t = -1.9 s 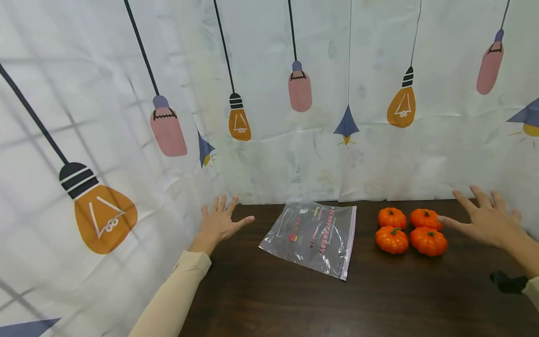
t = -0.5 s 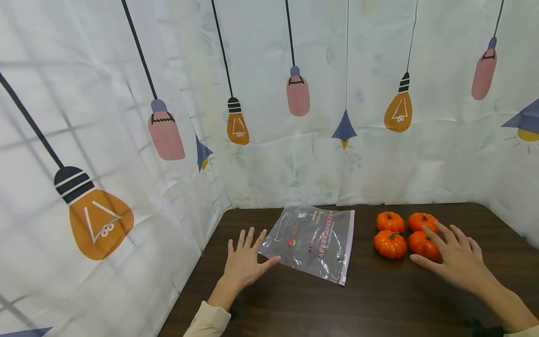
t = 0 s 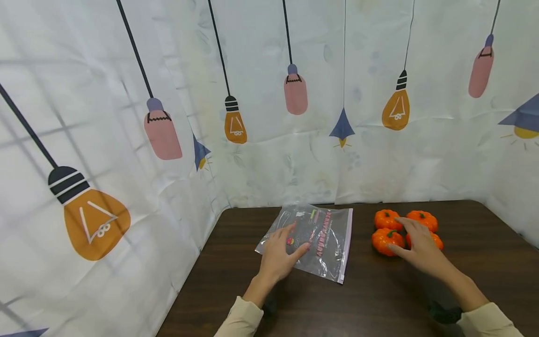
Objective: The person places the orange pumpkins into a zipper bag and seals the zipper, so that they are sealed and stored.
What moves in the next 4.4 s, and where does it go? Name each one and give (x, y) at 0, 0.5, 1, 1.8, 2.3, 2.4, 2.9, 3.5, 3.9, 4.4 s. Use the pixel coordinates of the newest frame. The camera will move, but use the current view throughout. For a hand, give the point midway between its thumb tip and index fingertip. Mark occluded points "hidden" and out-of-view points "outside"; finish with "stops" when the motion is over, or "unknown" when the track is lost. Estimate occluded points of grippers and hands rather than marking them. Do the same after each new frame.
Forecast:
left hand: (294, 236) (316, 236) (332, 244) (337, 256) (335, 259) (334, 260) (329, 260) (323, 268) (321, 270) (316, 259)
right hand: (387, 234) (378, 229) (377, 232) (376, 236) (376, 237) (376, 237) (375, 238) (375, 241) stops

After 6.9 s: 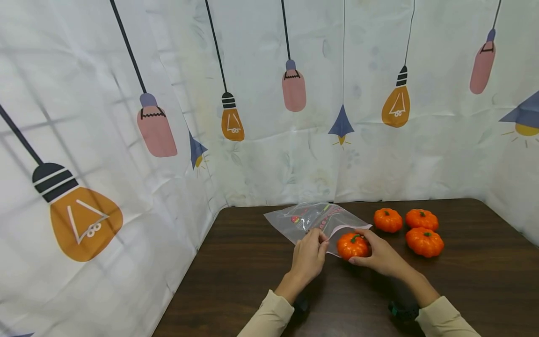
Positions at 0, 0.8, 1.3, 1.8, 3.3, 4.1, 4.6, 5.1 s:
small orange pumpkin: (353, 246) (351, 249) (352, 248) (349, 247) (340, 237) stops
left hand: (321, 244) (316, 255) (320, 256) (323, 254) (323, 252) (320, 250) stops
right hand: (345, 247) (346, 243) (345, 247) (343, 250) (342, 241) (369, 228) (401, 219) (422, 230)

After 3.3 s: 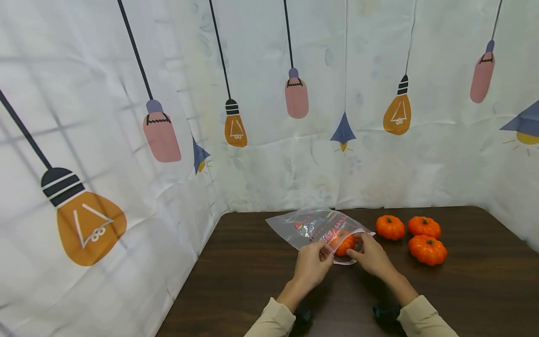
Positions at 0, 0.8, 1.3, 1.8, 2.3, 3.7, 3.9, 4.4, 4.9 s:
small orange pumpkin: (428, 250) (428, 250) (428, 250) (428, 250) (427, 249) (425, 240) (423, 237) (411, 234) (393, 239)
right hand: (344, 248) (371, 234) (404, 225) (425, 237) (427, 245) (427, 239) (425, 235) (411, 232) (394, 236)

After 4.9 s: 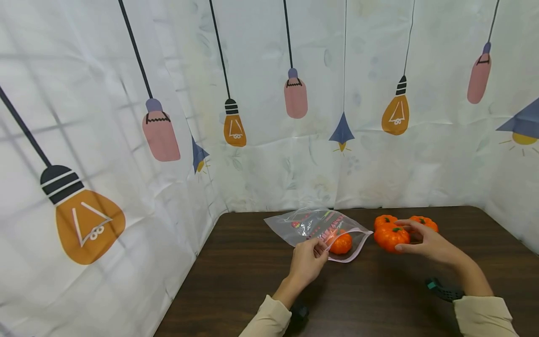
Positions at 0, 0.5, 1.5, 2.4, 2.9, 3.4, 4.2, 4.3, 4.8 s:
small orange pumpkin: (392, 238) (375, 245) (356, 250) (350, 249) (351, 247) stops
right hand: (392, 235) (374, 243) (355, 250) (347, 248) stops

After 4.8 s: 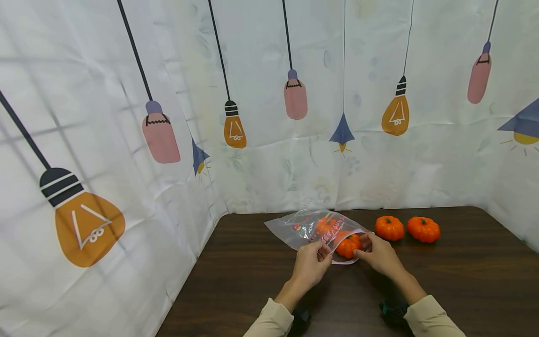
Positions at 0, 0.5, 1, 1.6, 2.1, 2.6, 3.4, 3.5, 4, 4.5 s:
small orange pumpkin: (389, 227) (389, 227) (389, 227) (389, 227) (389, 227) (388, 226) (385, 227) (385, 228) (387, 236) (390, 244)
right hand: (351, 250) (353, 249) (367, 240) (382, 234) (388, 230) (383, 225) (381, 231) (381, 232) (382, 240) (386, 245)

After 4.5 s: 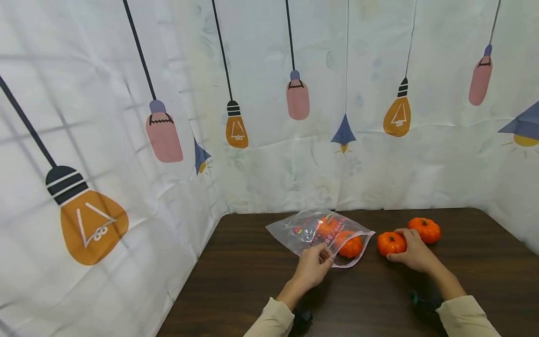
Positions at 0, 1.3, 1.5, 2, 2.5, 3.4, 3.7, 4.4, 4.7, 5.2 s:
small orange pumpkin: (392, 244) (385, 240) (383, 240) (369, 247) (356, 259) (352, 253) (349, 253) (348, 252) stops
right hand: (387, 246) (380, 240) (377, 239) (366, 247) (352, 258) (347, 253) (345, 254) (344, 255) (342, 254) (338, 255)

